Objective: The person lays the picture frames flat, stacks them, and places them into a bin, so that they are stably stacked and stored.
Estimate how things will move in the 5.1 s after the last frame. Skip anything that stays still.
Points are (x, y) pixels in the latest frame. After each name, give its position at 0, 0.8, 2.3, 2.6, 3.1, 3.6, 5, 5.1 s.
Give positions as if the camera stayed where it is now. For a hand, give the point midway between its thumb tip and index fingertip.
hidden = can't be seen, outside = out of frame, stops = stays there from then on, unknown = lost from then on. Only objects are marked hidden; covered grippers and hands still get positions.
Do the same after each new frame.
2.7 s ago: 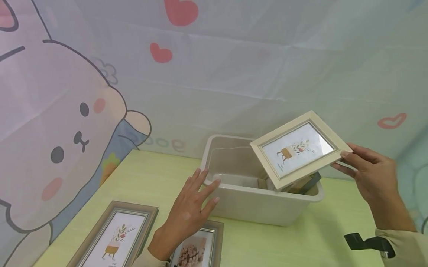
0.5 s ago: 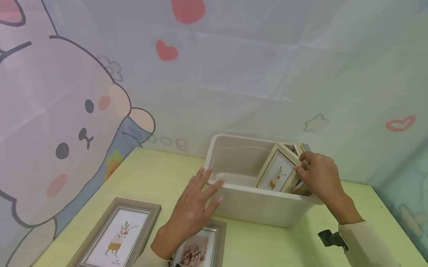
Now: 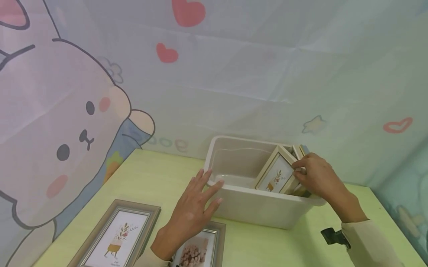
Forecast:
right hand: (286, 169) (285, 177) (287, 174) (292, 171) (299, 181) (296, 195) stops

